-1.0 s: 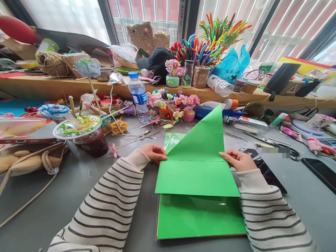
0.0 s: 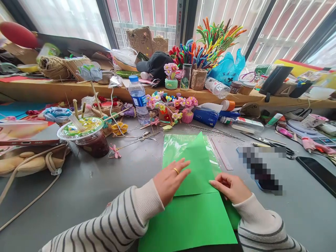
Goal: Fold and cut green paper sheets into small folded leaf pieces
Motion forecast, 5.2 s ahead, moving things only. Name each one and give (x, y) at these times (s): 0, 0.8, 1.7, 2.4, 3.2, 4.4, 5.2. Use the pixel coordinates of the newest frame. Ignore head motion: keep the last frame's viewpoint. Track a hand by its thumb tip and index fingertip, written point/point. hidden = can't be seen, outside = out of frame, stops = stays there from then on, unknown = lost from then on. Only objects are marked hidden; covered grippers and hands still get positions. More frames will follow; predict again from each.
folded green paper sheet: (189, 194) (190, 194) (200, 197) (195, 196) (188, 197) (193, 192) (193, 193)
left hand: (177, 181)/(190, 171) (187, 185)/(191, 163) (182, 163)/(183, 157) (183, 163)/(181, 156) (182, 163)/(182, 157) (205, 232)/(199, 183) (213, 237)/(208, 187)
right hand: (210, 180)/(217, 187) (212, 179)/(216, 185) (210, 169)/(217, 173) (205, 174)/(212, 176) (201, 178)/(209, 178) (212, 183)/(219, 191) (211, 184)/(219, 191)

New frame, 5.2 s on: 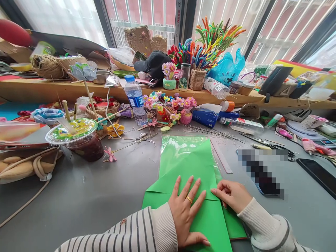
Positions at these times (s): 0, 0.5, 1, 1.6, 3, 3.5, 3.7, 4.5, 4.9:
left hand: (213, 247)/(207, 192) (212, 248)/(208, 193) (211, 240)/(207, 195) (211, 239)/(207, 195) (214, 249)/(207, 193) (211, 239)/(203, 189) (185, 183)/(188, 168) (171, 180)/(181, 170) (156, 194)/(171, 181)
right hand: (211, 189)/(219, 197) (208, 177)/(204, 173) (199, 172)/(192, 160) (198, 166)/(192, 154) (194, 166)/(191, 152) (189, 168)/(185, 156) (189, 168)/(184, 156) unknown

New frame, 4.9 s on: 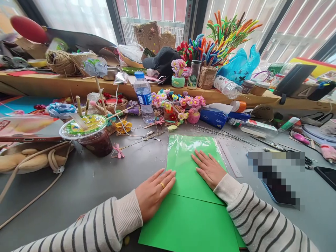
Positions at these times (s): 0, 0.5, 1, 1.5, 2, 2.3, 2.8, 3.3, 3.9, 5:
folded green paper sheet: (194, 199) (194, 199) (192, 199) (193, 196) (187, 194) (187, 177) (189, 201) (193, 206) (204, 197) (208, 199)
left hand: (162, 193)/(178, 180) (143, 207)/(164, 191) (135, 217)/(157, 197) (154, 184)/(156, 178) (166, 176)/(160, 175) (163, 164)/(157, 164) (170, 172)/(169, 170) (186, 156)/(176, 159) (179, 151)/(180, 147) (174, 144)/(173, 142)

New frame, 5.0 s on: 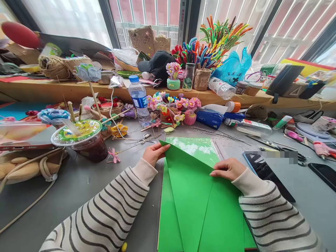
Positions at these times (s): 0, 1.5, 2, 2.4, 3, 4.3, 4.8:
folded green paper sheet: (206, 201) (186, 187) (188, 181) (190, 168) (189, 165) (193, 159) (242, 152)
left hand: (171, 147)/(170, 144) (177, 158)/(172, 163) (175, 164)/(167, 168) (170, 163)/(166, 166) (164, 160)/(163, 161) (163, 158)/(162, 156) (162, 143)/(165, 140)
right hand: (210, 174)/(218, 178) (204, 167)/(209, 174) (205, 161)/(208, 168) (209, 158)/(209, 162) (211, 160)/(211, 163) (213, 159)/(215, 160) (233, 152)/(229, 148)

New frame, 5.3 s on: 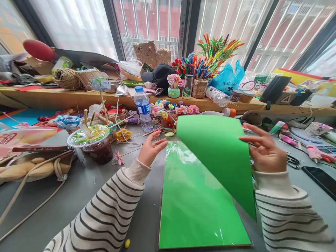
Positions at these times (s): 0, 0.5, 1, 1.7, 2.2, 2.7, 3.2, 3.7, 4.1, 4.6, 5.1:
folded green paper sheet: (223, 154) (196, 199) (194, 193) (177, 186) (176, 184) (177, 183) (172, 183) (175, 195) (177, 193) stops
small translucent plastic ruler: hidden hidden hidden (222, 160) (221, 156) (210, 159) (205, 158) (200, 156) (197, 157) stops
left hand: (169, 142)/(162, 132) (177, 152)/(183, 148) (190, 210)/(200, 183) (197, 207)/(198, 176) (197, 191)/(197, 169) (202, 191)/(198, 168) (202, 194)/(191, 169) (185, 169)/(182, 153) (186, 165)/(180, 149) (189, 170)/(183, 151) (183, 162)/(185, 152)
right hand: (245, 143)/(242, 138) (182, 159)/(175, 150) (230, 176)/(225, 173) (224, 163)/(225, 161) (226, 160)/(224, 159) (214, 160)/(211, 160) (211, 159)/(207, 158) (203, 157)/(201, 158) (200, 155)/(198, 158) (197, 157)/(193, 158) (200, 159)/(196, 158)

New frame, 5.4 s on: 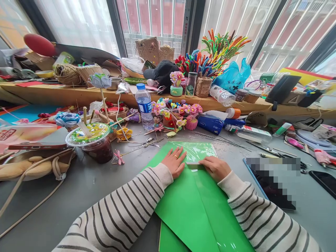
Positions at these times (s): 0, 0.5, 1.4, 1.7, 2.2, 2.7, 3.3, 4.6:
folded green paper sheet: (178, 196) (178, 194) hidden hidden hidden hidden (174, 183) (179, 179)
small translucent plastic ruler: (201, 163) (208, 179) (208, 184) (214, 189) (228, 208) (240, 226) (245, 205) hidden
right hand: (204, 163)/(199, 163) (214, 180)/(206, 178) (215, 183)/(208, 182) (220, 190)/(212, 188) (236, 214)/(220, 208) (254, 242)/(232, 227) (254, 211)/(240, 202) (217, 174)/(214, 177)

